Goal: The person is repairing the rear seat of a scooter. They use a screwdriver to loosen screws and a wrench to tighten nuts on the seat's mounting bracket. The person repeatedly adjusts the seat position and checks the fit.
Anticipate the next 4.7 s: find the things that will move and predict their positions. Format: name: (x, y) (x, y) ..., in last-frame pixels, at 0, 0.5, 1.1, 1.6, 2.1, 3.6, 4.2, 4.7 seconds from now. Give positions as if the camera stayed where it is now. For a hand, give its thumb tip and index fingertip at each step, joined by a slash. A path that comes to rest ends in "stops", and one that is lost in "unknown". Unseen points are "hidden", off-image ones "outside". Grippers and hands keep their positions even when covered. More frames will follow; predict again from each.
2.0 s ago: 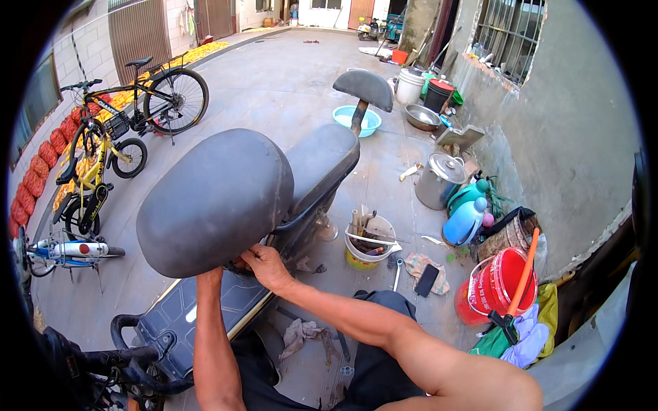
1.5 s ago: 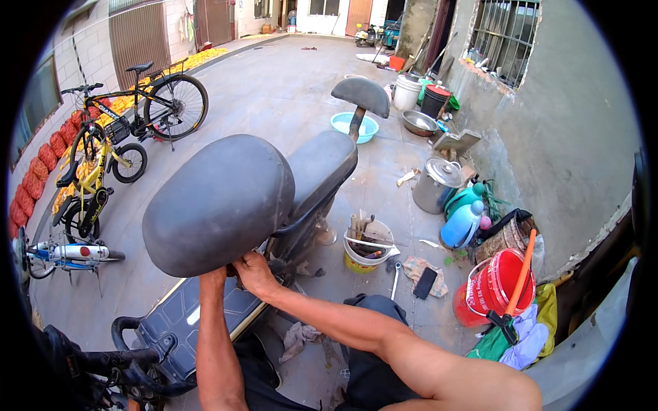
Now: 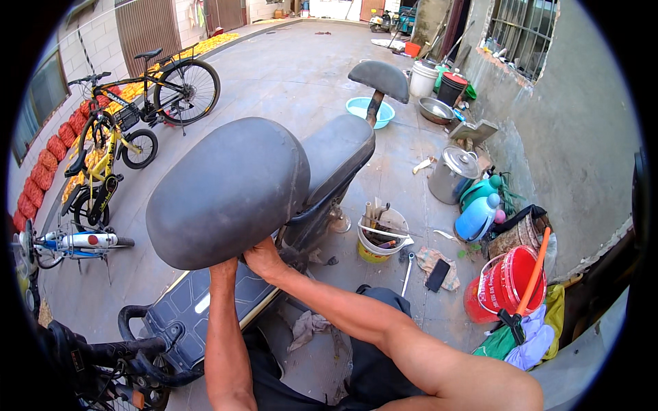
left hand: (234, 232)/(226, 222) (236, 231)/(226, 222) (232, 229)/(222, 218) (232, 227)/(222, 216) (227, 227)/(218, 218) (220, 227)/(206, 215) (223, 228)/(211, 216) (223, 228)/(212, 216)
right hand: (238, 237)/(236, 227) (239, 237)/(239, 238) (252, 229)/(252, 238) (247, 233)/(247, 238) (245, 234)/(245, 235) (248, 238)/(247, 234) stops

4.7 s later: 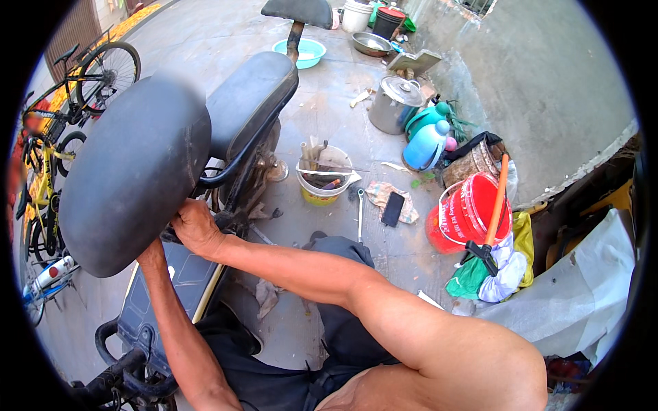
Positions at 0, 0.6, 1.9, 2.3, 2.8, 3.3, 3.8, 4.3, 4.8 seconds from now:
right hand: (169, 211)/(166, 207) (174, 202)/(175, 200) (197, 208)/(198, 204) (200, 189)/(203, 191) (195, 198)/(194, 193) (191, 195)/(197, 194) (188, 203)/(189, 198) (189, 194)/(195, 191) (189, 194)/(195, 191)

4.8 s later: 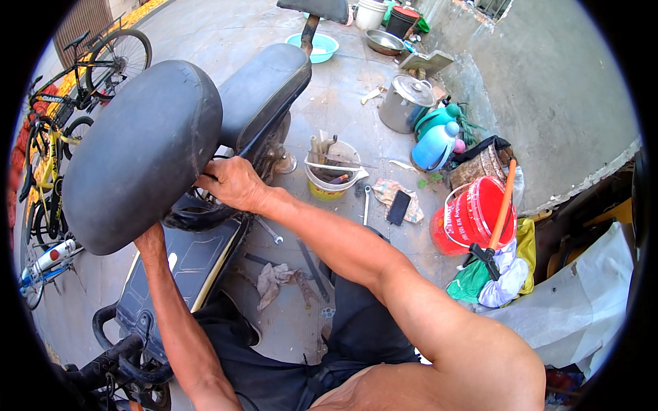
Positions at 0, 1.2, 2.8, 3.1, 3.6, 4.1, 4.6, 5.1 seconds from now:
left hand: (148, 195)/(135, 186) (150, 194)/(136, 184) (78, 235)/(82, 210) stops
right hand: (198, 179)/(204, 177) (191, 188)/(199, 189) (194, 184)/(199, 184) (193, 183)/(199, 183) (198, 176)/(208, 174) (203, 152)/(216, 148) (205, 167)/(211, 164) (190, 195)/(199, 212)

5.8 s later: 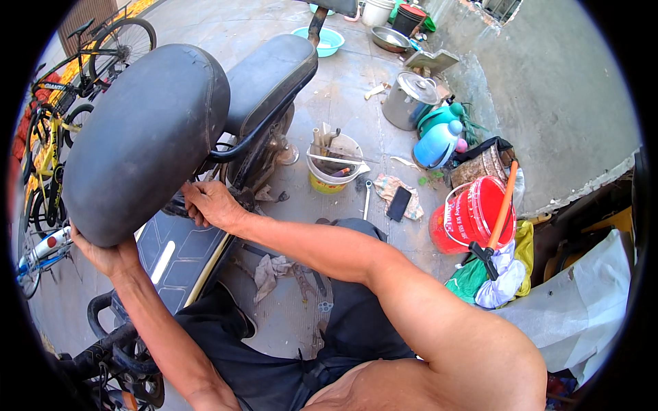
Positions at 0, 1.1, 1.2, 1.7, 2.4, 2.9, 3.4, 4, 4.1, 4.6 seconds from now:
left hand: (74, 218)/(82, 192) (97, 204)/(103, 185) (114, 197)/(113, 184) (157, 180)/(144, 171) (156, 179)/(142, 167) (159, 180)/(143, 168) stops
right hand: (185, 184)/(191, 208) (193, 172)/(204, 176) (195, 174)/(206, 178) (203, 175)/(217, 182) (196, 176)/(211, 190) (196, 174)/(213, 186) (198, 175)/(211, 189) (196, 177)/(207, 186) (196, 179)/(207, 188) (190, 182)/(199, 194)

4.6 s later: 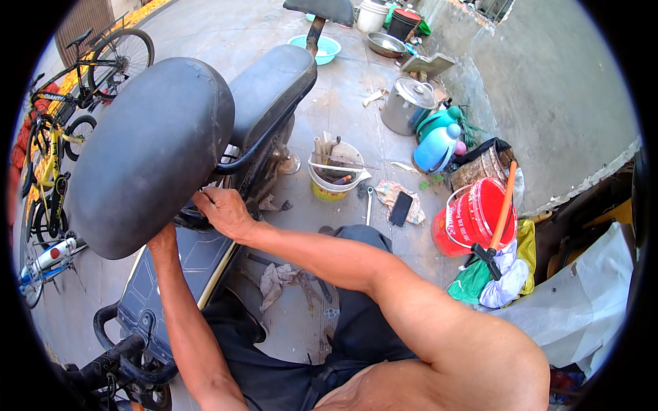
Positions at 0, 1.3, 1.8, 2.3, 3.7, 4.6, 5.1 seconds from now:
right hand: (195, 194)/(204, 206) (190, 190)/(198, 206) (191, 189)/(197, 197) (194, 187)/(203, 194) (191, 197)/(199, 193) (208, 180)/(217, 176) (205, 187)/(213, 188)

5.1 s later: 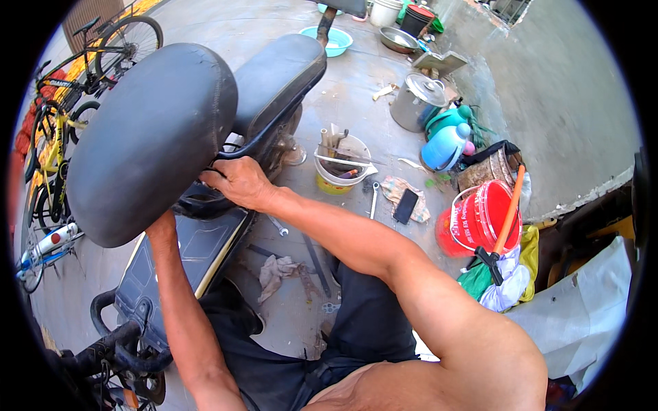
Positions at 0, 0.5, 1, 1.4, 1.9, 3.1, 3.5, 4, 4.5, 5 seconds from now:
left hand: (159, 181)/(148, 171) (161, 178)/(150, 169) (163, 180)/(154, 173) (163, 179)/(153, 171) (161, 178)/(150, 169) (167, 178)/(156, 168) (171, 181)/(164, 173) (173, 183)/(165, 177) stops
right hand: (206, 175)/(214, 176) (202, 175)/(207, 175) (184, 188)/(189, 194) (193, 179)/(198, 180) (197, 173)/(203, 173) (198, 191)/(207, 213) (190, 192)/(195, 213) (176, 195)/(178, 207) (175, 200)/(177, 205) (175, 198)/(176, 211)

